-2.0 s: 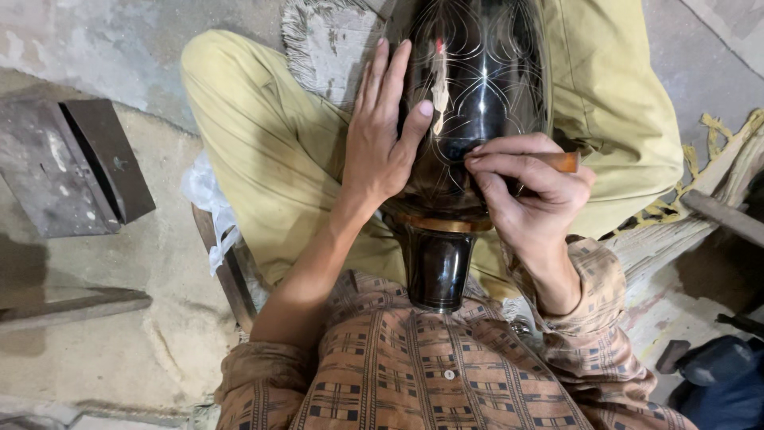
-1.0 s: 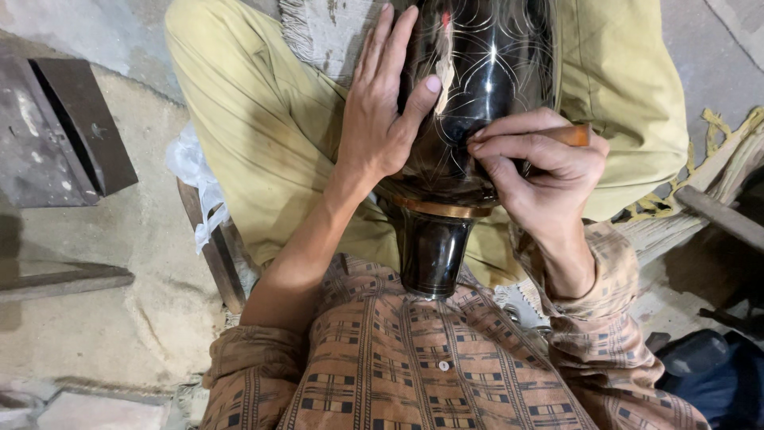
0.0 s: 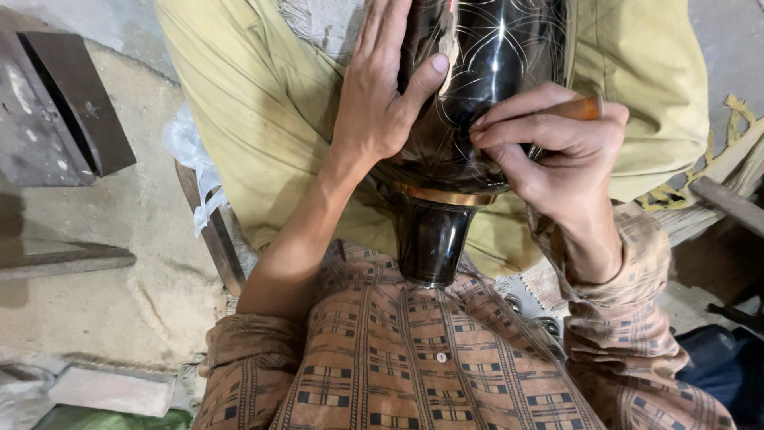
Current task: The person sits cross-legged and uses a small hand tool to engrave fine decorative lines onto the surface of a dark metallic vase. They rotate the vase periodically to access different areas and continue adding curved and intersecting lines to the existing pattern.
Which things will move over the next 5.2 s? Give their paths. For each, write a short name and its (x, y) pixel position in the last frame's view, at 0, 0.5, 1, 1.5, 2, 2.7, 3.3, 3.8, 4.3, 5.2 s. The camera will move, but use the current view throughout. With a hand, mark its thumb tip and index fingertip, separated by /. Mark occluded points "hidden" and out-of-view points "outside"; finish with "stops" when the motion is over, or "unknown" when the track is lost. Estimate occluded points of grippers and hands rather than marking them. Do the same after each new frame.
dark metallic engraved vase: (473, 79) (474, 80) (473, 81) (474, 82) (473, 82) (486, 79) (496, 81) (490, 84) stops
engraving tool with orange wooden handle: (559, 113) (564, 115) (562, 118) (566, 124) (571, 131) (596, 171) (600, 175) (596, 179) (592, 183) (579, 196)
right hand: (492, 128)/(486, 135) (496, 137)/(491, 145) (494, 137)/(490, 148) (502, 148)/(493, 157) (509, 153)/(501, 162) (534, 147)/(551, 148) (536, 145)/(549, 145) (535, 149)/(545, 151) (528, 152)/(541, 155) (526, 159)/(536, 164)

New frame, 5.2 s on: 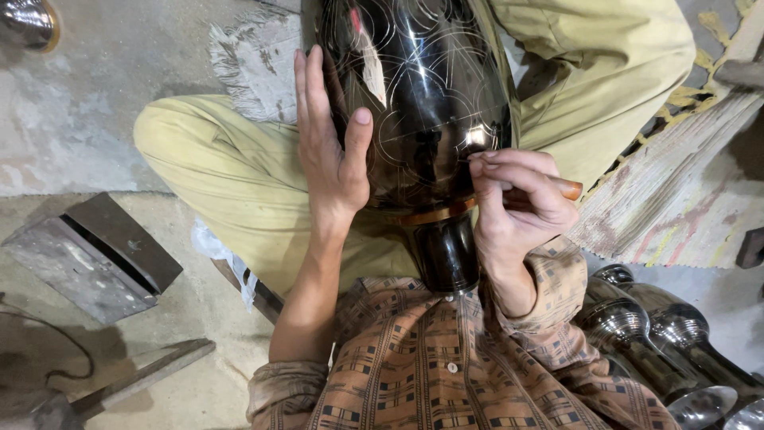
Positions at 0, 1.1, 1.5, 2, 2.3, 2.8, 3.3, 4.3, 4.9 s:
dark metallic engraved vase: (414, 106) (415, 105) (414, 106) (415, 105) (417, 104) (419, 102) (415, 100) (416, 91) (415, 88)
engraving tool with orange wooden handle: (544, 183) (536, 201) (530, 206) (530, 207) (528, 208) (577, 183) (546, 80) (555, 65) (551, 73)
left hand: (360, 113)/(311, 57) (362, 111)/(312, 57) (363, 111)/(313, 56) (364, 111)/(314, 56) (365, 111)/(315, 56) (357, 112)/(315, 53) (334, 126)/(295, 62) (350, 135)/(305, 70) (354, 132)/(307, 68)
right hand: (479, 163)/(487, 168) (467, 177)/(475, 186) (465, 179)/(470, 189) (463, 185)/(470, 195) (462, 181)/(469, 193) (516, 166)/(514, 175) (523, 72)/(514, 99) (470, 70)/(484, 36) (472, 70)/(474, 58)

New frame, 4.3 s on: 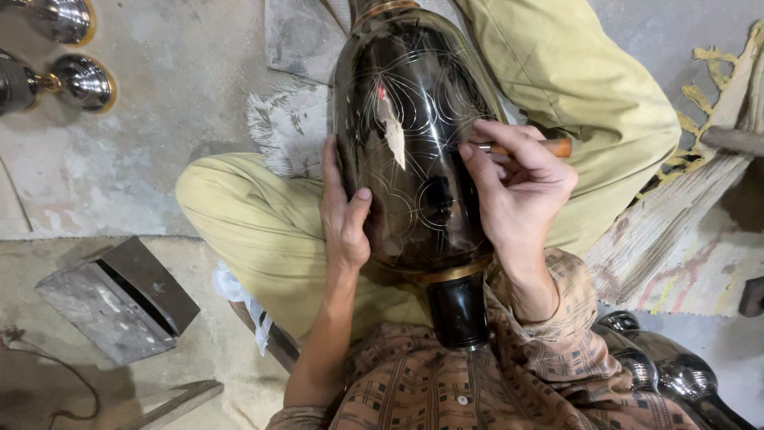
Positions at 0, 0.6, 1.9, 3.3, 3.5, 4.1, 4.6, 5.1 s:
engraving tool with orange wooden handle: (535, 147) (532, 152) (523, 155) (517, 157) (518, 157) (519, 160) (531, 86) (502, 79)
right hand: (468, 146)/(479, 122) (469, 146)/(471, 138) (462, 156)/(460, 152) (453, 165)/(453, 167) (454, 162)/(454, 165) (457, 172)/(457, 175) (480, 126)/(481, 115) (456, 133)/(456, 127)

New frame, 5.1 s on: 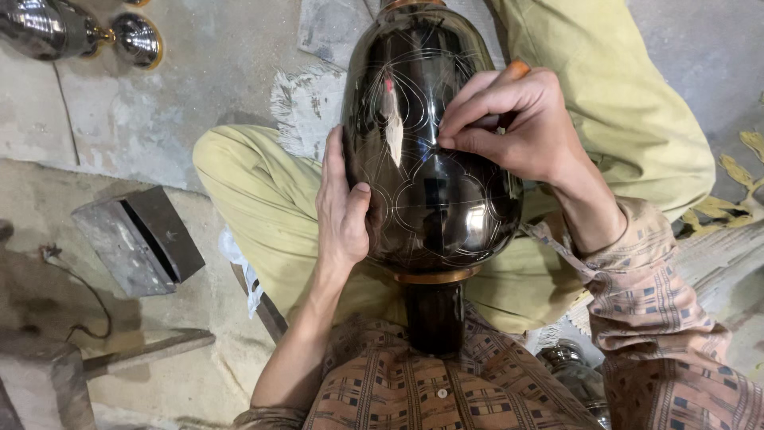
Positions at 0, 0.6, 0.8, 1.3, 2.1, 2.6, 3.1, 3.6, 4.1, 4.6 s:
engraving tool with orange wooden handle: (499, 88) (501, 88) (502, 89) (501, 89) (502, 90) (514, 99) (525, 108) (532, 119) (540, 130) (548, 144)
right hand: (447, 139)/(445, 132) (450, 139)/(446, 135) (454, 140)/(451, 141) (450, 138)/(445, 134) (452, 138)/(447, 136) (462, 146)/(459, 145) (470, 151)/(469, 149) (476, 156)/(473, 153) (477, 158)/(479, 153) (484, 165)/(485, 159)

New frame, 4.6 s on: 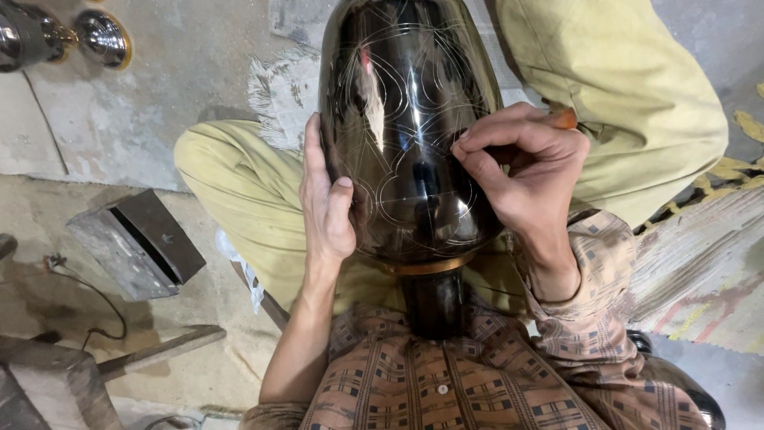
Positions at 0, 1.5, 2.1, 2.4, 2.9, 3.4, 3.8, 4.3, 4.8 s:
engraving tool with orange wooden handle: (538, 124) (535, 165) (477, 189) (478, 191) (480, 186) (485, 180) (482, 181) (481, 175) (484, 172)
left hand: (344, 185)/(310, 118) (345, 181)/(310, 115) (337, 159)/(307, 109) (336, 159)/(306, 108) (339, 156)/(306, 107) stops
right hand: (469, 150)/(468, 145) (467, 182)/(473, 176) (419, 196)/(414, 198) (420, 195)/(413, 197) (425, 193)/(416, 199) (441, 193)/(425, 204) (435, 197)/(423, 209) (437, 198)/(423, 211) (443, 197)/(427, 214)

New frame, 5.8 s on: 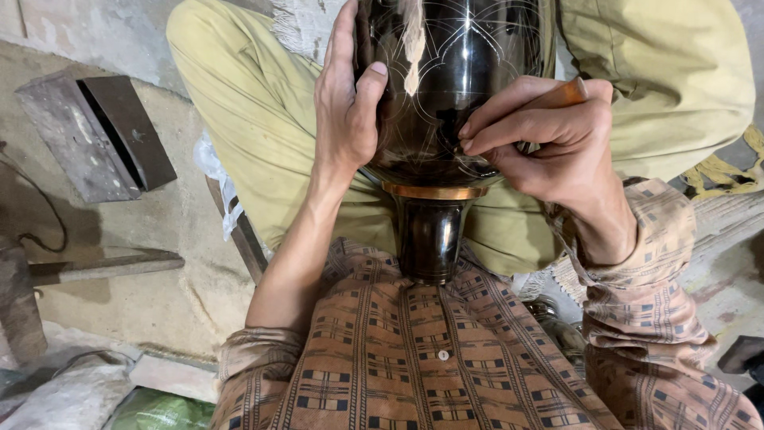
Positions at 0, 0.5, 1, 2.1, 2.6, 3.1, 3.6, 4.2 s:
dark metallic engraved vase: (448, 72) (448, 72) (450, 75) (469, 75) stops
engraving tool with orange wooden handle: (547, 102) (555, 109) (559, 118) (598, 158) (595, 160) (590, 170) (585, 180) (579, 189)
left hand: (374, 70)/(346, 7) (374, 70)/(346, 7) (375, 72)/(349, 9) (396, 67)/outside (397, 71)/(374, 5) stops
right hand: (494, 131)/(473, 144) (497, 138)/(483, 151) (508, 141)/(493, 156) (527, 135)/(539, 135) (527, 135)/(536, 138) (523, 141)/(533, 146) (518, 149)/(527, 157) (513, 157)/(527, 163)

